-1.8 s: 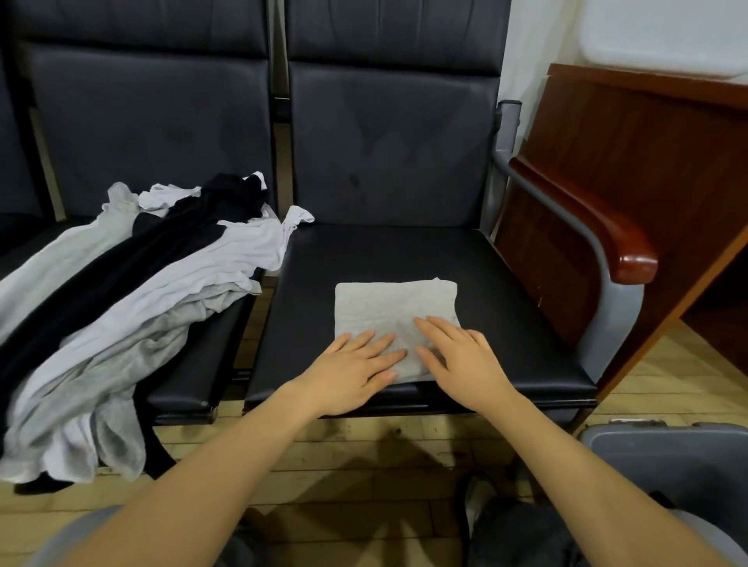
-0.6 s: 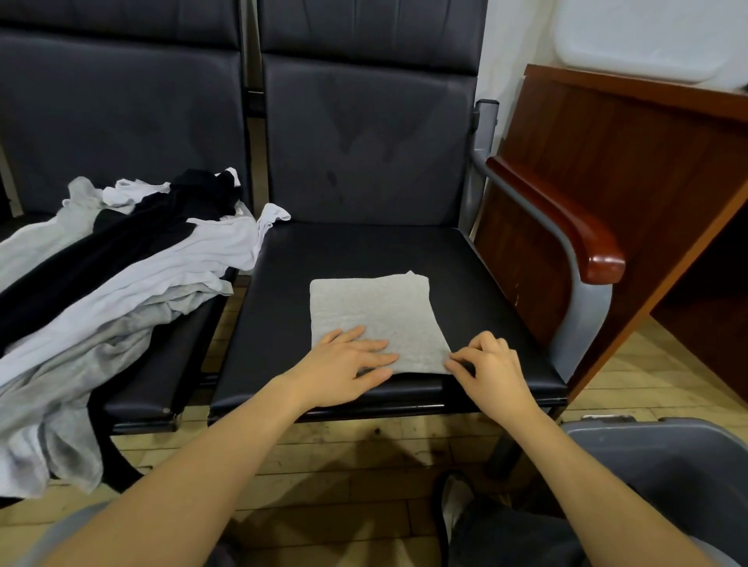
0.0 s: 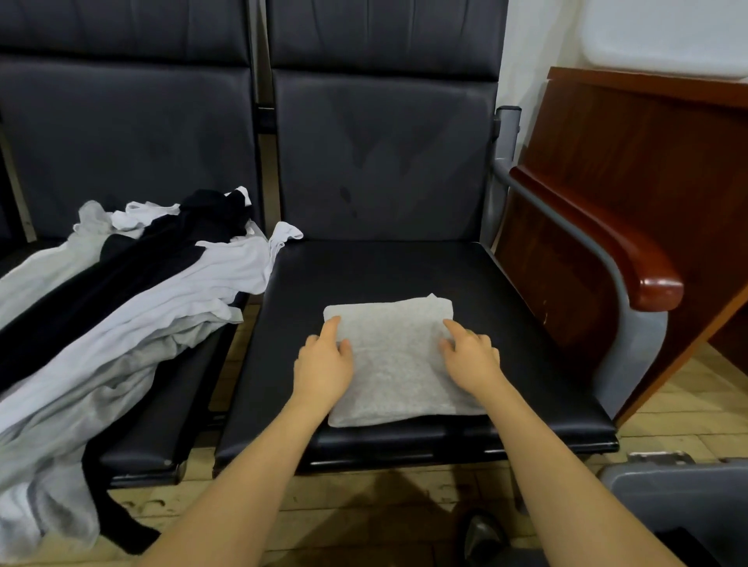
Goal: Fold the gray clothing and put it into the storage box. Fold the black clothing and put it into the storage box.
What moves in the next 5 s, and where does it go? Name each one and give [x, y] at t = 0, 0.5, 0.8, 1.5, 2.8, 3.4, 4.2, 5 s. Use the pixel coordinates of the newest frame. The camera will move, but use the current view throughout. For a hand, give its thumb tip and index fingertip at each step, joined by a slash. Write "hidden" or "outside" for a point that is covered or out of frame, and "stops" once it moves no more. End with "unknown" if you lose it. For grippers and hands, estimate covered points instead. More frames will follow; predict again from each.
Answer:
gray folded garment: [397, 360] [409, 370] [427, 369] outside outside outside stops
black garment: [105, 286] [105, 286] [105, 286] [105, 286] [105, 286] [105, 286] [105, 286] [56, 315]
left hand: [342, 338]/[334, 313] [364, 323]/[373, 304] [384, 321]/[388, 289] outside outside outside [110, 338]/[117, 334] [6, 363]/[16, 350]
right hand: [445, 336]/[446, 317] [440, 349]/[426, 324] [460, 341]/[449, 307] outside outside outside [193, 292]/[201, 280] [64, 331]/[61, 336]

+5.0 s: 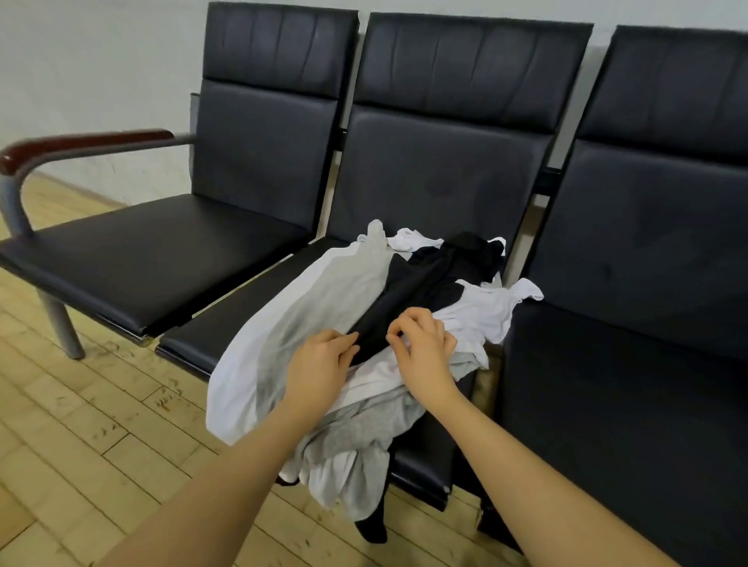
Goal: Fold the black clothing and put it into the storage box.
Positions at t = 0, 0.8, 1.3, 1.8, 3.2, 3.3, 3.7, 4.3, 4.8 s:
black garment: [380, 318] [436, 317] [416, 349] [426, 348] [644, 422] [632, 435] [653, 480] [609, 458] [621, 461]
left hand: [353, 346]/[355, 337] [428, 247]/[440, 248] [399, 359]/[375, 351] [431, 367]/[414, 358] [667, 367]/[664, 362] [644, 366]/[636, 346] outside/[743, 473] [661, 487]/[628, 452] [657, 504]/[645, 493]
right hand: [391, 336]/[388, 339] [491, 280]/[488, 276] [459, 330]/[471, 314] [474, 339]/[470, 318] outside outside outside [732, 471]/[733, 449] outside

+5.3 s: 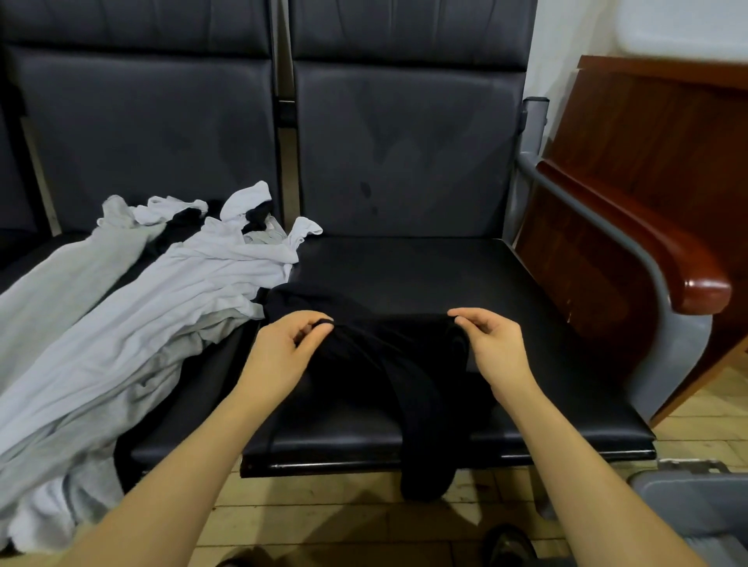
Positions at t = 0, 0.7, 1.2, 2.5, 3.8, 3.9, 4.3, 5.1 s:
black garment: [397, 357] [414, 375] [415, 370] [375, 372] [350, 399] [358, 405] [391, 407] [413, 407]
left hand: [327, 325]/[334, 321] [405, 377]/[395, 351] [346, 304]/[348, 293] [346, 377]/[337, 355] [285, 308]/[291, 313] [299, 316]/[305, 322] [356, 323]/[366, 318] [426, 315]/[433, 320]
right hand: [461, 317]/[448, 310] [467, 350]/[457, 343] [492, 319]/[479, 307] [426, 342]/[414, 334] [405, 345]/[385, 336] [418, 364]/[413, 344] [467, 365]/[472, 343] [456, 355]/[456, 318]

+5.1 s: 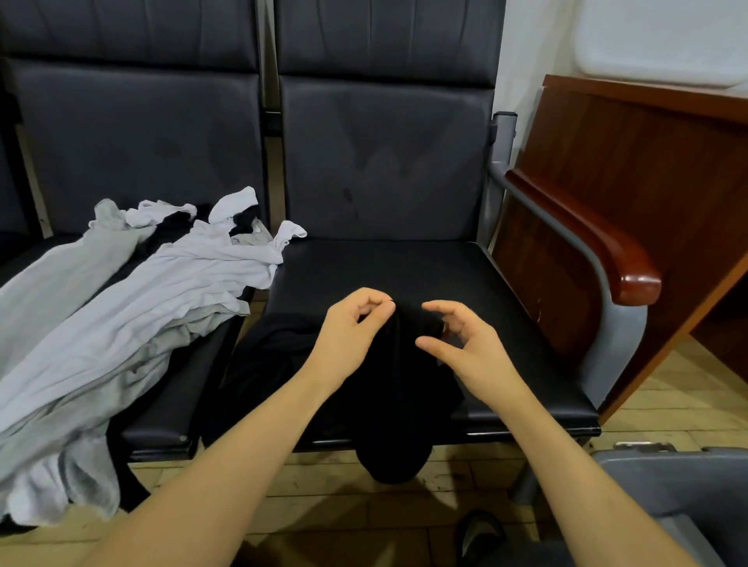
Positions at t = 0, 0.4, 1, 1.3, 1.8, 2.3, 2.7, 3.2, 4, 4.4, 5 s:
black garment: [380, 386] [372, 386] [354, 394] [343, 405] [316, 421] [320, 378] [339, 283] [438, 291] [381, 357] [384, 376] [404, 425]
left hand: [393, 305]/[398, 309] [359, 301]/[365, 308] [333, 301]/[338, 309] [296, 325]/[321, 303] [260, 316]/[268, 307] [241, 149]/[251, 148] outside outside [237, 123]/[218, 121] [206, 148]/[207, 161] [183, 179]/[185, 189]
right hand: [418, 340]/[419, 307] [406, 331]/[412, 324] [430, 307]/[424, 299] [425, 318]/[415, 303] [411, 328]/[403, 310] [454, 183]/[450, 188] outside outside [592, 195]/[602, 187] [576, 225]/[576, 224] [607, 232]/[627, 230]

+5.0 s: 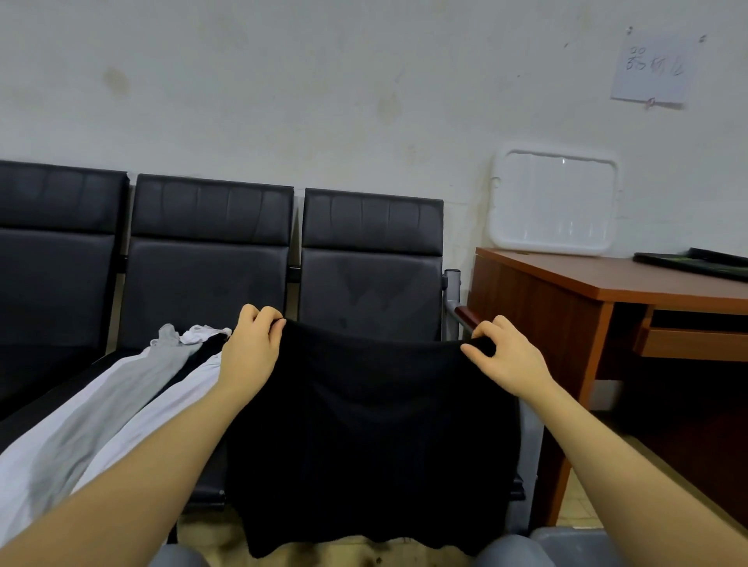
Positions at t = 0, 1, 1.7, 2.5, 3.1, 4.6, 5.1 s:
black garment: [374, 442] [366, 492] [369, 495] [364, 480] [367, 421] [372, 461] [366, 445]
left hand: [278, 318]/[276, 322] [295, 415]/[293, 412] [306, 417]/[305, 419] [317, 373]/[317, 375] [325, 319]/[322, 321] [337, 457]/[323, 431] [325, 416]/[316, 398]
right hand: [463, 342]/[472, 342] [422, 405]/[421, 407] [432, 426]/[429, 425] [409, 383]/[407, 382] [411, 329]/[410, 327] [409, 451]/[410, 434] [388, 422]/[388, 409]

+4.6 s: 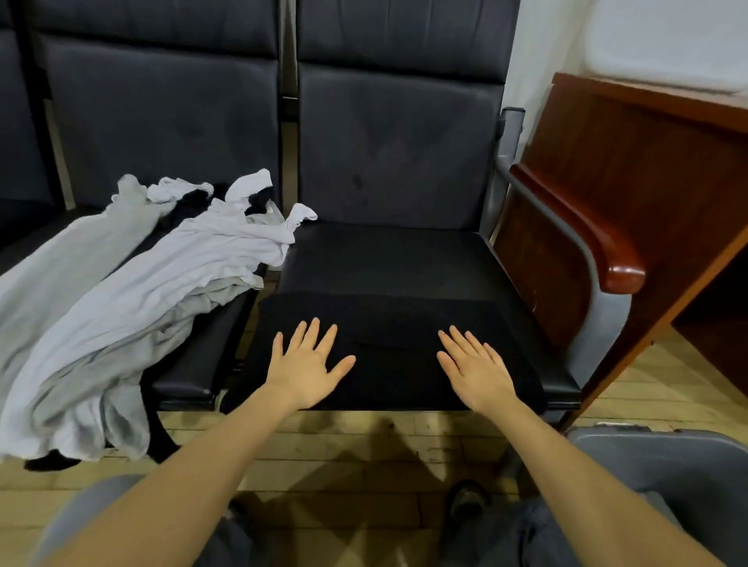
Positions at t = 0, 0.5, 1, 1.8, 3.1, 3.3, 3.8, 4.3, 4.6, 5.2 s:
black garment: [392, 353] [385, 334] [385, 334] [393, 335] [420, 346] [423, 347] [422, 344] [426, 344] [406, 330] [406, 330]
left hand: [350, 355]/[333, 322] [334, 304]/[322, 281] [307, 314]/[295, 292] [289, 301]/[289, 278] [467, 296]/[470, 260] [472, 307]/[474, 280] [393, 291]/[391, 271] [406, 305]/[406, 289] [390, 300]/[385, 281] [380, 331]/[382, 306]
right hand: [441, 351]/[442, 329] [415, 316]/[415, 298] [385, 308]/[387, 292] [398, 320]/[395, 297] [480, 321]/[474, 312] [485, 316]/[477, 314] [464, 307]/[481, 302] [471, 296]/[481, 290] [438, 305]/[440, 292] [409, 316]/[412, 299]

